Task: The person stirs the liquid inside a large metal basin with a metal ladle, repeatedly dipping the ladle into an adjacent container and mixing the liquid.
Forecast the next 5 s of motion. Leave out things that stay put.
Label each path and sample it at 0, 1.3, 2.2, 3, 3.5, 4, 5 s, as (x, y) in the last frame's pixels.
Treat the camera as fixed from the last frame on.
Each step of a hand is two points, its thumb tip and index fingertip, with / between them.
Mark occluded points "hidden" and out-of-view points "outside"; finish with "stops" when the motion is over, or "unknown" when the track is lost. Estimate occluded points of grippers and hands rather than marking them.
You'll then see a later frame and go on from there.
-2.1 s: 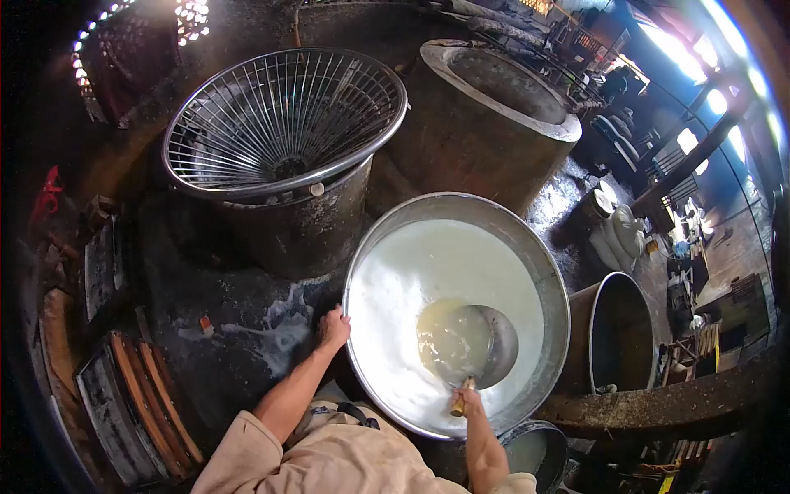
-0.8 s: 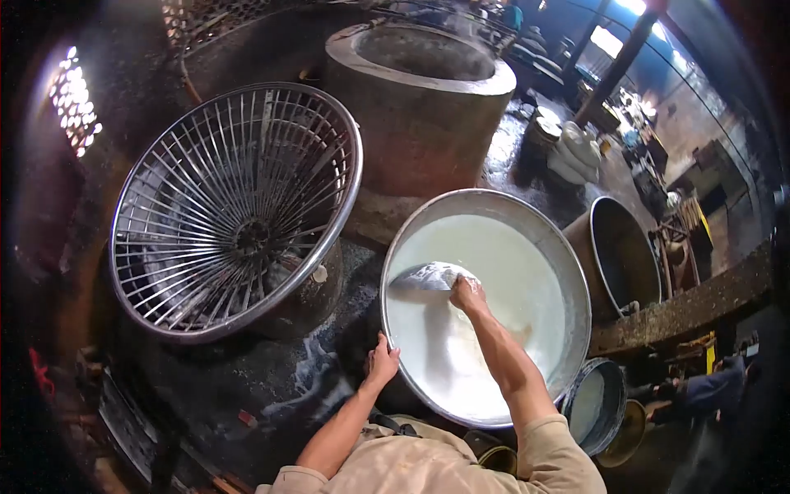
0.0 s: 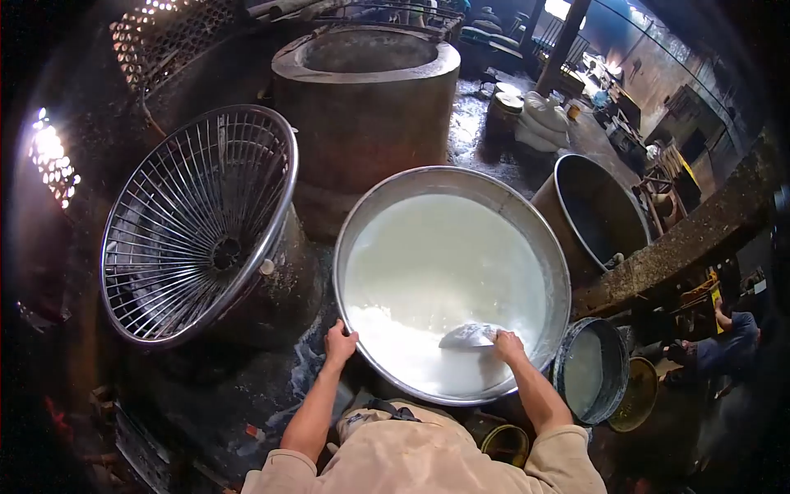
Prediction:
wide metal ladle with wooden handle: (472, 336) (456, 315) (385, 251) (471, 341) (532, 308) (490, 301) (396, 281)
left hand: (355, 332)/(349, 325) (355, 333)/(346, 322) (358, 333)/(340, 312) (356, 333)/(339, 313) (355, 333)/(337, 316) (347, 333)/(331, 314) (358, 333)/(352, 316)
right hand: (497, 343)/(499, 340) (483, 335)/(485, 330) (422, 267)/(422, 255) (492, 351)/(493, 345) (570, 325)/(568, 313) (518, 323)/(519, 317) (443, 312)/(443, 295)

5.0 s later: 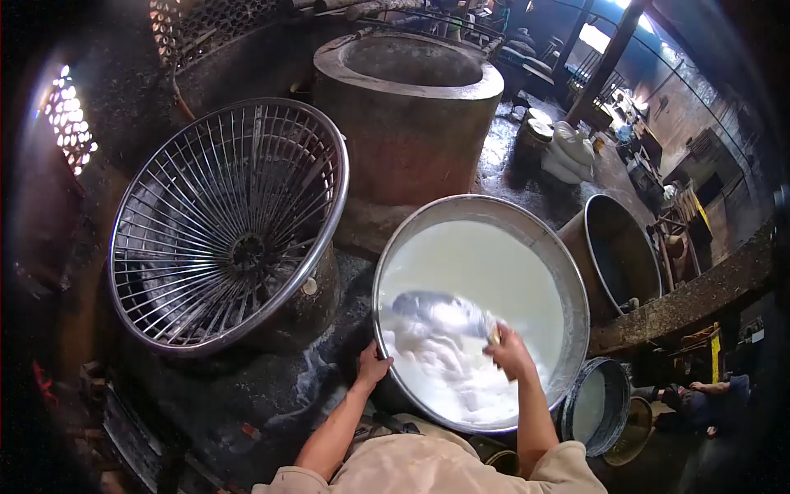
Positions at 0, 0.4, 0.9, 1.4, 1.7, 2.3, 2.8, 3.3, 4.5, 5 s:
wide metal ladle with wooden handle: (443, 315) (439, 309) (483, 367) (551, 374) (550, 319) (479, 354) (441, 358) (438, 301) (559, 327) (502, 341)
right hand: (487, 350)/(487, 333) (470, 320)/(470, 313) (502, 377)/(505, 373) (586, 384)/(583, 372) (572, 345)/(572, 335) (502, 379)/(504, 372) (479, 391)/(480, 376) (469, 315)/(470, 306) (585, 352)/(588, 338) (526, 363)/(527, 358)

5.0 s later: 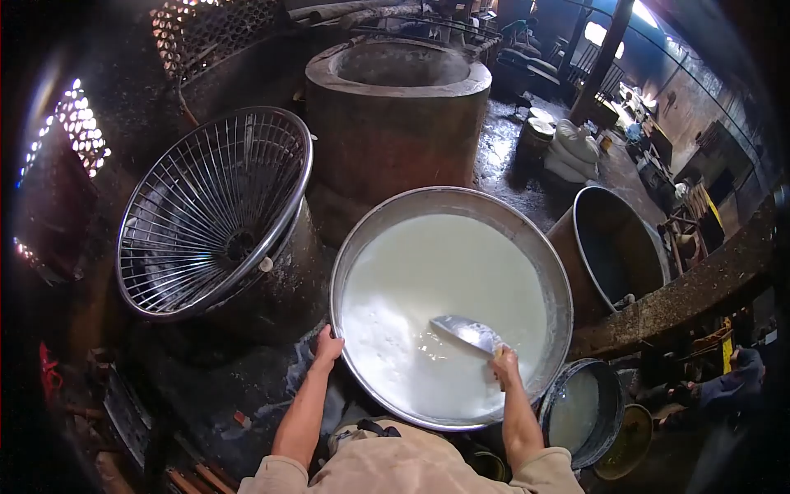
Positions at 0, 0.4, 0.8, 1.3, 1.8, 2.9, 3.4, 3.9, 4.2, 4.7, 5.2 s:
wide metal ladle with wooden handle: (469, 333) (413, 353) (391, 331) (402, 303) (450, 363) (473, 335) (407, 356) (385, 277) (399, 300) (450, 364) (520, 352)
right hand: (495, 359)/(497, 353) (436, 384)/(441, 377) (432, 364)/(435, 344) (433, 316)/(434, 309) (473, 374)/(476, 370) (500, 360)/(501, 356) (432, 388)/(438, 379) (427, 304)/(430, 283) (426, 315)/(430, 307) (472, 377)/(476, 372) (560, 373)/(560, 356)

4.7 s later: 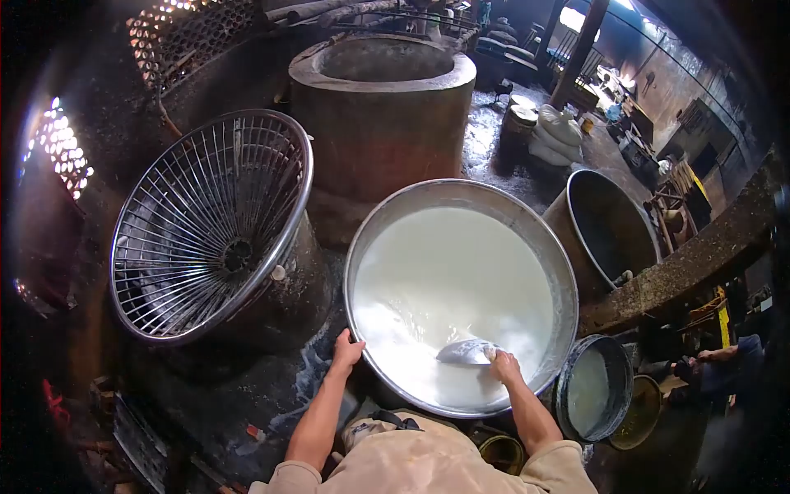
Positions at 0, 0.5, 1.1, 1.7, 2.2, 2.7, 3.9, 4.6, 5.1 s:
wide metal ladle with wooden handle: (468, 353) (537, 334) (480, 323) (413, 349) (405, 272) (447, 334) (500, 314) (416, 346) (403, 266)
right hand: (491, 364)/(494, 358) (577, 349)/(575, 334) (507, 347)/(507, 342) (446, 381)/(450, 368) (443, 287)/(441, 275) (471, 341)/(474, 338) (529, 338)/(528, 333) (447, 378)/(451, 367) (445, 286)/(446, 269)

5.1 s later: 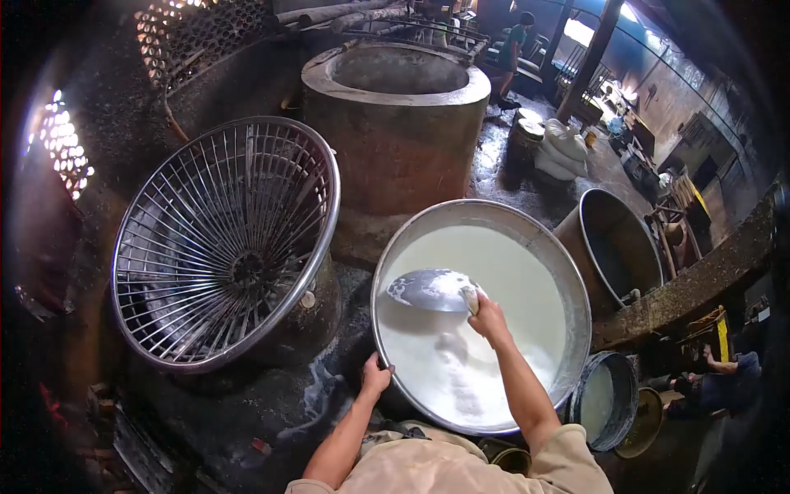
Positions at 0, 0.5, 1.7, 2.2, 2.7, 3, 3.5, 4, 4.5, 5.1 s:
wide metal ladle with wooden handle: (433, 291) (463, 348) (525, 329) (474, 364) (459, 399) (593, 372) (618, 396) (575, 399) (586, 392) (612, 393)
left hand: (393, 367)/(385, 357) (393, 366)/(386, 358) (383, 362)/(375, 354) (389, 364)/(383, 357) (391, 367)/(386, 359) (393, 367)/(390, 358) (400, 393)/(387, 381) (423, 416)/(401, 406) (411, 418)/(391, 406) (409, 416)/(387, 407)
right hand: (475, 311)/(476, 295) (488, 362)/(492, 354) (553, 350)/(552, 344) (503, 385)/(502, 381) (498, 424)/(500, 402) (608, 423)/(619, 414) (617, 427)/(621, 427) (555, 416)/(550, 421) (568, 418)/(570, 420) (606, 435)/(609, 432)

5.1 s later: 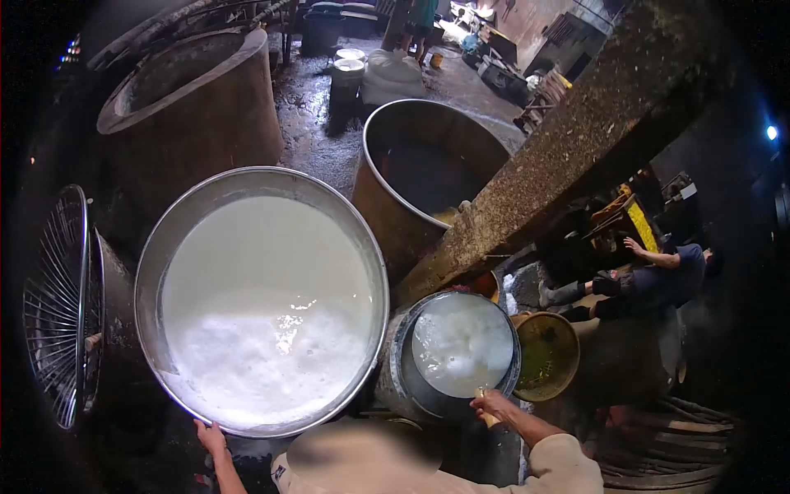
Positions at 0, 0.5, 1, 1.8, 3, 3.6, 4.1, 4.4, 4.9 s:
wide metal ladle with wooden handle: (463, 347) (316, 340) (236, 330) (437, 290) (434, 345) (458, 351) (300, 340) (243, 331) (270, 322)
left hand: (213, 423)/(194, 418) (184, 407)/(172, 401) (180, 403)/(165, 392) (190, 407)/(176, 400) (233, 430)/(205, 425) (238, 430)/(212, 426) (182, 400)/(168, 392) stops
right hand: (471, 404)/(475, 398) (337, 410)/(343, 407) (255, 385)/(257, 384) (453, 348)/(464, 345) (428, 388)/(431, 390) (480, 406)/(483, 405) (326, 409)/(329, 407) (263, 391)/(264, 390) (296, 371)/(299, 370)

